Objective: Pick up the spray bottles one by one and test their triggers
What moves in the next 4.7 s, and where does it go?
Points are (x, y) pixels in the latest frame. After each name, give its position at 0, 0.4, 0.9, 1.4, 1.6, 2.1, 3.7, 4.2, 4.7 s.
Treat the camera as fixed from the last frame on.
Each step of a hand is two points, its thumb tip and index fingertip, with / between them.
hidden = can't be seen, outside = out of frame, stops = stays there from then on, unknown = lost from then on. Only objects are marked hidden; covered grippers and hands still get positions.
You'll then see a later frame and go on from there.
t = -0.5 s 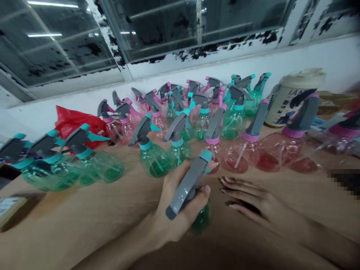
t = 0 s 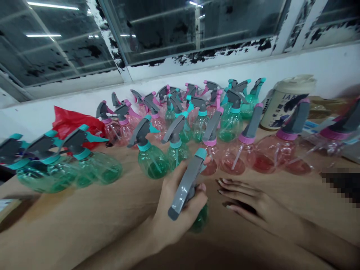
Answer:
left hand: (202, 186)/(208, 171) (201, 185)/(208, 175) (201, 184)/(202, 181) (201, 189)/(212, 166) (201, 188)/(216, 170) (201, 187)/(209, 187) (203, 177)/(204, 177) (201, 177)/(197, 186) (202, 178)/(201, 171)

